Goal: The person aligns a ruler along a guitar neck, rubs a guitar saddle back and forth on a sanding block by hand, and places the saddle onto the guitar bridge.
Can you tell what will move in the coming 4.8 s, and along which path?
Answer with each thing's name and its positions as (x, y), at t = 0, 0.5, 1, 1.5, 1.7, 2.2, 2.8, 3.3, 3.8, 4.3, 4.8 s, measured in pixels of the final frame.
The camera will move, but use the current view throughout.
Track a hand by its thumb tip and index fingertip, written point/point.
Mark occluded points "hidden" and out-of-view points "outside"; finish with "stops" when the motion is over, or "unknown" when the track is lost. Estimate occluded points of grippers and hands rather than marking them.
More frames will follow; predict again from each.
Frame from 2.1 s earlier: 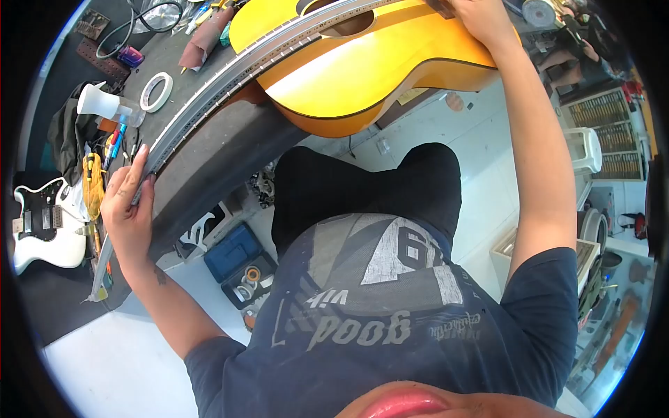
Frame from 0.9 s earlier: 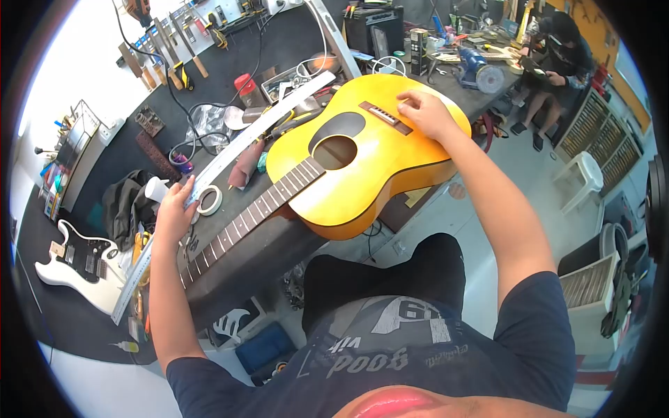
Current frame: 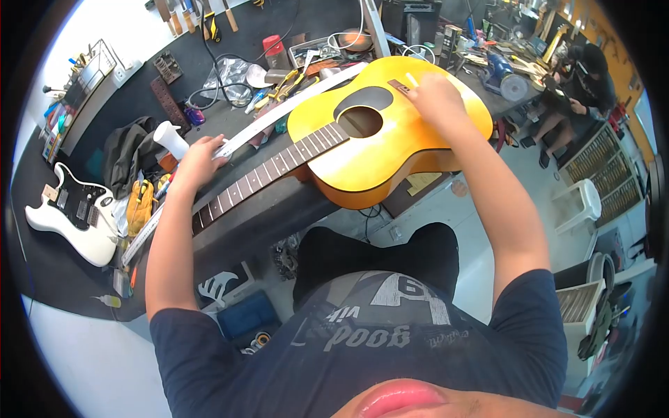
long metal ruler: (230, 146) (211, 164) stops
yellow acoustic guitar: (350, 131) (357, 126) (377, 104) (387, 94) stops
small white guitar saddle: (413, 82) (462, 153) (471, 125) (466, 121) (470, 125) (384, 211) (376, 202) (353, 223) (342, 274) (282, 189) (277, 188)
long reddish sanding block: (375, 26) (375, 26) (375, 26) (375, 26) (375, 26) (376, 12) outside (275, 58) (259, 216) (260, 207) (262, 208)
left hand: (222, 160)/(221, 136) (222, 211)/(221, 177) (256, 173)/(255, 143) (272, 157)/(267, 128) (280, 164)/(273, 125) (386, 31)/(380, 36) (393, 12)/(380, 10) (301, 58)/(290, 23) (207, 269)/(209, 236) (243, 212)/(243, 198) (271, 196)/(273, 190)
right hand: (413, 91)/(423, 91) (462, 166)/(460, 164) (470, 135)/(470, 132) (465, 129)/(467, 127) (469, 134)/(471, 124) (389, 220)/(390, 216) (382, 209)/(383, 206) (362, 228)/(362, 221) (358, 272)/(355, 265) (290, 190)/(286, 186) (291, 190)/(288, 187)

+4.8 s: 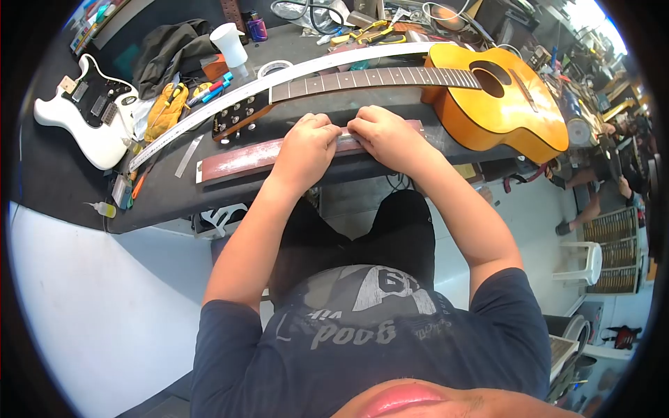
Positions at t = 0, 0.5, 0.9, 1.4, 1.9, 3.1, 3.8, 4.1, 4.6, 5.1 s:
small white guitar saddle: (344, 131) (348, 131) (263, 151) (324, 135) (355, 131) (311, 136) (390, 130) (212, 167) (393, 131) (361, 134)
left hand: (337, 137)/(340, 131) (336, 138)/(342, 131) (254, 159)/(258, 151) (311, 139)/(316, 136) (341, 136)/(345, 134) (299, 141)/(302, 138) (372, 131)/(377, 132) (210, 170)/(215, 163) (381, 130)/(381, 129) (240, 159)/(243, 155)
right hand: (360, 137)/(358, 134) (365, 138)/(360, 132) (282, 153)/(278, 149) (345, 138)/(333, 129) (372, 136)/(363, 128) (329, 139)/(320, 132) (402, 132)/(395, 126) (230, 166)/(230, 162) (406, 138)/(401, 130) (259, 162)/(263, 158)

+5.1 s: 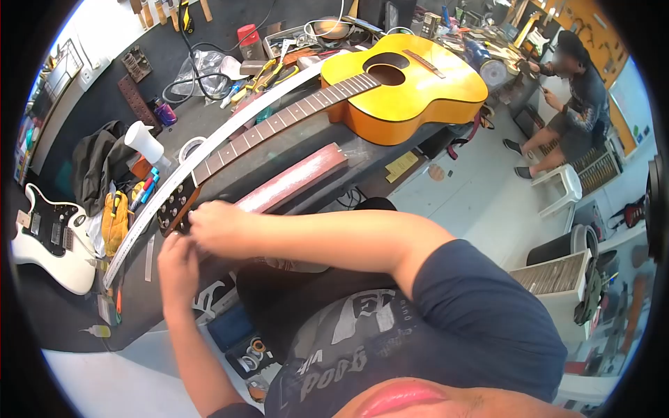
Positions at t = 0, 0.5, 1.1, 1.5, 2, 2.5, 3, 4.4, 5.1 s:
small white guitar saddle: (284, 181) (256, 198) (319, 161) (196, 242) (326, 157) (186, 249) (271, 189) (282, 181) (215, 225)
left hand: (191, 248)/(192, 242) (248, 204)/(247, 203) (307, 164)/(307, 166) (192, 247)/(194, 241) (308, 164)/(311, 164) (182, 254)/(184, 247) (259, 198)/(261, 198) (270, 189)/(272, 188) (206, 231)/(208, 228)
right hand: (209, 243)/(211, 238) (273, 198)/(264, 192) (331, 159)/(325, 155) (208, 238)/(209, 234) (337, 155)/(330, 153) (199, 245)/(199, 241) (285, 182)/(275, 180) (300, 175)/(287, 172) (232, 219)/(224, 217)

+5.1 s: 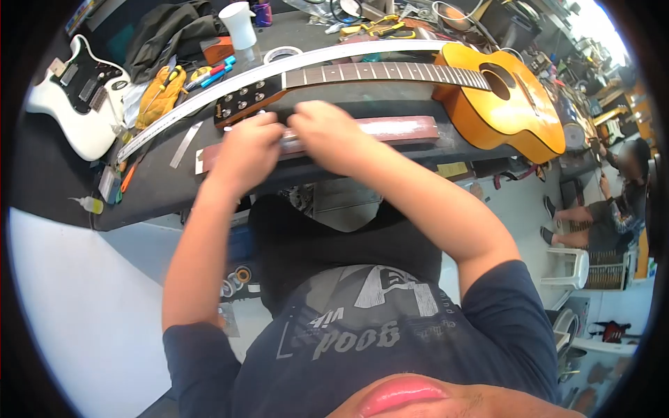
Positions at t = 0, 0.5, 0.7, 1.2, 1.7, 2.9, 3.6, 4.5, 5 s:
small white guitar saddle: (287, 136) (298, 136) (227, 156) (394, 127) (314, 129) (373, 127) (424, 125) (412, 123) (278, 140)
left hand: (276, 138)/(279, 135) (285, 138)/(283, 138) (219, 158)/(223, 154) (376, 127)/(379, 126) (304, 136)/(304, 134) (357, 130)/(357, 130) (405, 122)/(406, 123) (396, 122)/(397, 122) (268, 142)/(273, 138)
right hand: (308, 139)/(302, 132) (319, 140)/(309, 131) (242, 155)/(243, 150) (407, 129)/(400, 121) (333, 136)/(328, 128) (390, 132)/(381, 124) (431, 131)/(428, 122) (420, 129)/(416, 122) (293, 142)/(293, 138)

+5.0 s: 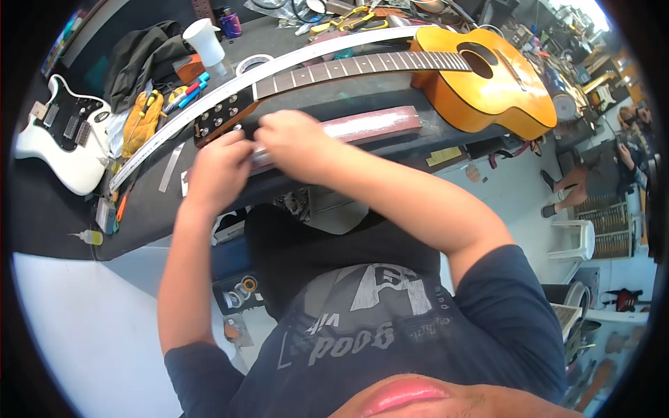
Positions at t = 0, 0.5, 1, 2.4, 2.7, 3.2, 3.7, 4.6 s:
small white guitar saddle: (256, 153) (292, 141) (371, 124) (201, 172) (365, 121) (374, 119) (383, 117) (365, 121)
left hand: (246, 156)/(250, 151) (282, 149)/(278, 148) (359, 124)/(359, 123) (192, 176)/(195, 171) (351, 123)/(352, 123) (200, 178)/(201, 174) (366, 121)/(365, 121) (351, 126)/(353, 126)
right hand: (272, 152)/(270, 148) (305, 143)/(300, 136) (385, 123)/(380, 115) (216, 168)/(214, 163) (379, 125)/(377, 118) (217, 173)/(219, 165) (395, 122)/(393, 115) (382, 125)/(375, 118)

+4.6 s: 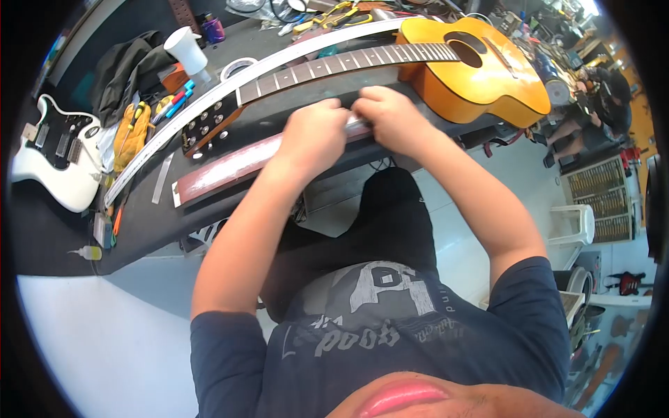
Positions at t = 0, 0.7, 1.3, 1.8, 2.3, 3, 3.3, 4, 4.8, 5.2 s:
small white guitar saddle: (351, 119) (392, 118) (280, 147) (231, 169) (388, 119) (347, 124) (318, 131) (377, 119) (382, 115) hidden
left hand: (337, 125)/(340, 125) (374, 120)/(373, 121) (270, 156)/(267, 154) (224, 175)/(225, 170) (372, 121)/(368, 123) (332, 127)/(331, 128) (303, 137)/(304, 138) (359, 121)/(361, 121) (367, 118)/(368, 118) (194, 186)/(197, 179)
right hand: (370, 121)/(362, 115) (402, 120)/(397, 114) (300, 152)/(298, 148) (244, 170)/(244, 166) (398, 121)/(393, 116) (363, 122)/(357, 116) (336, 130)/(329, 125) (387, 120)/(382, 115) (395, 117)/(390, 111) (214, 179)/(215, 173)

